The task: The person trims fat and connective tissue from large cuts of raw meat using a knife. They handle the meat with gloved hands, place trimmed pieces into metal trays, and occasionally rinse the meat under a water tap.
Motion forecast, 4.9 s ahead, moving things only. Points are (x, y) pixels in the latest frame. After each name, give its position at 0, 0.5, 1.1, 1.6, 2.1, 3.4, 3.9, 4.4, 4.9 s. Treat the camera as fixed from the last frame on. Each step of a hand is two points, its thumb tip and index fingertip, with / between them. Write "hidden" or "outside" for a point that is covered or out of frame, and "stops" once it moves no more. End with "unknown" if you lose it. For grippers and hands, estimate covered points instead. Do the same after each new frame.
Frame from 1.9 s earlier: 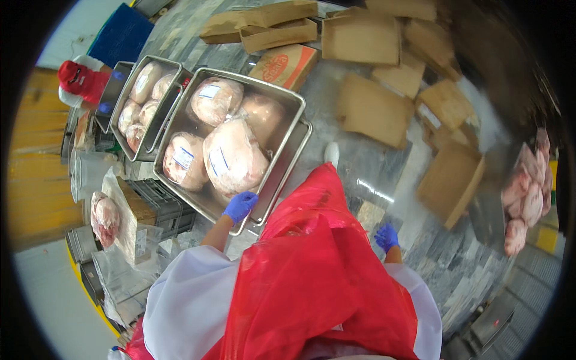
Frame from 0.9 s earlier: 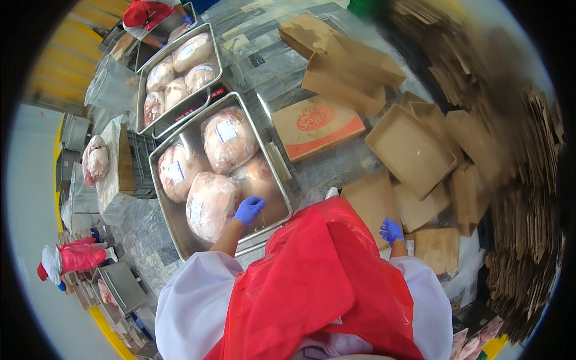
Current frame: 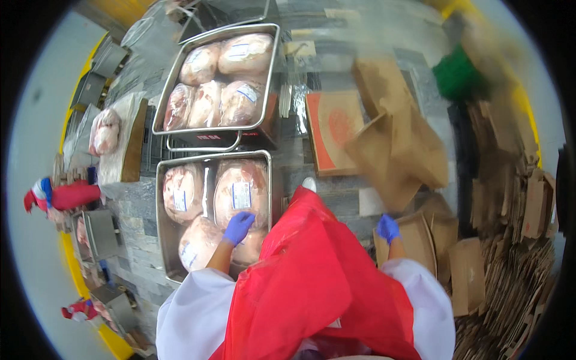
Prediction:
left hand: (248, 221)/(248, 221) (271, 120)/(271, 122) (264, 85)/(264, 89) (260, 34)/(261, 36) outside/(319, 3) outside outside outside outside
right hand: (374, 213)/(370, 217) (376, 212)/(372, 218) (374, 114)/(369, 120) (359, 75)/(358, 83) (373, 88)/(372, 89) (406, 26)/(404, 25) (422, 7)/(421, 8) (426, 13)/(425, 12) outside

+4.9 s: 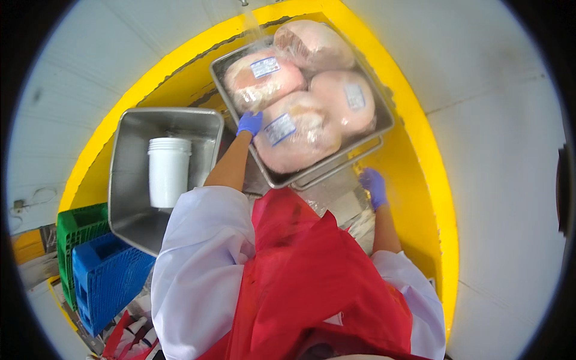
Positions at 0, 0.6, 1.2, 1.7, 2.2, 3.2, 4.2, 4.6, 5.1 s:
metal water tap handle: outside outside (230, 1) outside (227, 2) (234, 14) (232, 15) (233, 13) (234, 8)
left hand: (260, 116)/(254, 114) (249, 74)/(244, 81) (233, 8)/(222, 12) (228, 2)/(226, 6) (222, 8)/(216, 10) (230, 22)/(223, 24) (225, 20)/(222, 20) (227, 19)/(225, 15) (287, 256)/(285, 259)
right hand: (366, 170)/(362, 171) (356, 114)/(363, 104) (338, 102)/(348, 85) (340, 100)/(349, 84) (341, 99)/(349, 85) (336, 98)/(343, 84) (336, 99)/(342, 85) (334, 97)/(340, 83) (334, 92)/(341, 79)

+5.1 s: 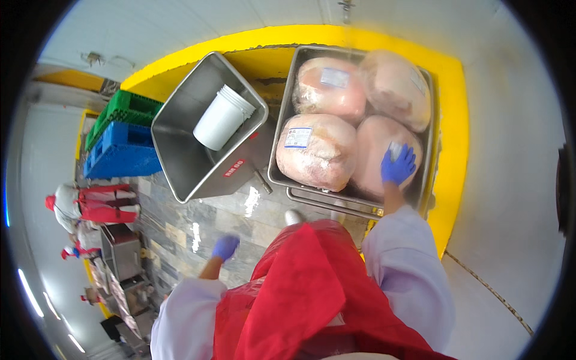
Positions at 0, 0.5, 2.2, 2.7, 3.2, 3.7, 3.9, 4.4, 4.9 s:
left hand: (238, 239)/(236, 239) (262, 275)/(270, 276) unknown
right hand: (389, 152)/(407, 147) (317, 177)/(325, 165) unknown

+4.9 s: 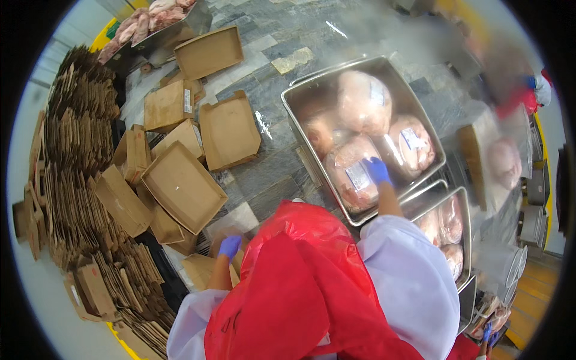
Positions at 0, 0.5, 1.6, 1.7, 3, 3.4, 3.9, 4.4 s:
large unwrapped cut of raw meat: (505, 163) (505, 163) (505, 163) (505, 163) (505, 163) (505, 163) (499, 154) (487, 160)
left hand: (240, 239)/(240, 243) (207, 222)/(206, 226) (245, 48)/(243, 52) (244, 48)/(242, 52) (377, 30)/(375, 30) (406, 55)/(403, 54) (504, 130)/(507, 135) (508, 164)/(511, 173)
right hand: (362, 164)/(367, 162) (365, 162)/(374, 165) (336, 117)/(374, 122) (340, 112)/(375, 122) (422, 96)/(425, 109) (442, 121)/(442, 133) (470, 149)/(468, 157) (498, 158)/(495, 170)

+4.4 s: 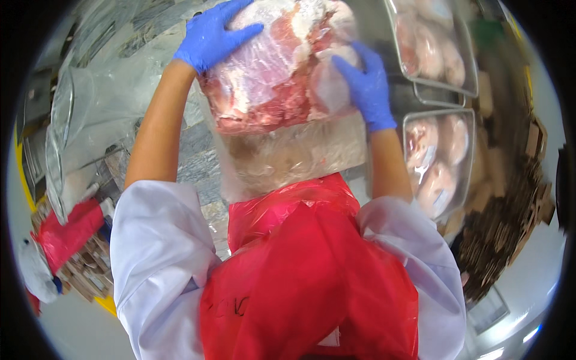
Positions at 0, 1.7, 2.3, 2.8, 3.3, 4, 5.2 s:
large unwrapped cut of raw meat: (277, 63) (271, 107) (280, 93) (280, 94) (278, 86) (287, 105) (285, 119)
thick plastic-covered cutting board: (288, 135) (288, 135) (288, 135) (288, 135) (288, 135) (279, 89) (274, 86)
left hand: (251, 26)/outside (247, 43)/(247, 43) (232, 41)/(243, 42) (234, 53)/(236, 50) (234, 52)/(234, 50) (195, 46)/(182, 26) (274, 2)/(272, 14)
right hand: (335, 61)/(355, 45) (306, 118)/(346, 105) (324, 134)/(351, 142) (317, 135)/(342, 142) (321, 125)/(349, 129) (275, 179)/(281, 187) (246, 192)/(254, 180)

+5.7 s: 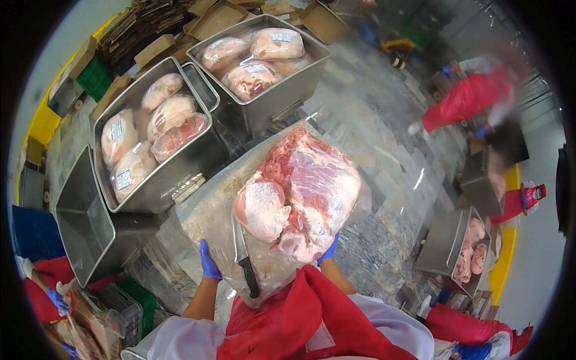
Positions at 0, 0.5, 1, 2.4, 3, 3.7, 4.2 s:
large unwrapped cut of raw meat: (300, 193) (315, 187) (333, 146) (371, 51) (363, 29) (353, 10) (351, 8)
thick plastic-covered cutting board: (273, 216) (287, 201) (314, 162) (370, 61) (361, 38) (351, 11) (349, 5)
black-handled knife: (244, 259) (260, 243) (299, 201) (398, 70) (379, 41) (364, 4) outside
left hand: (202, 241)/(219, 235) (223, 218)/(237, 212) (253, 175)/(266, 170) (354, 77)/(349, 82) (347, 39)/(346, 45) (331, 14)/(332, 20) (321, 9)/(323, 15)
right hand: (334, 229)/(327, 221) (350, 210)/(349, 204) (370, 164)/(370, 159) (393, 56)/(391, 60) (380, 37)/(383, 41) (375, 15)/(374, 18) (373, 10)/(373, 14)

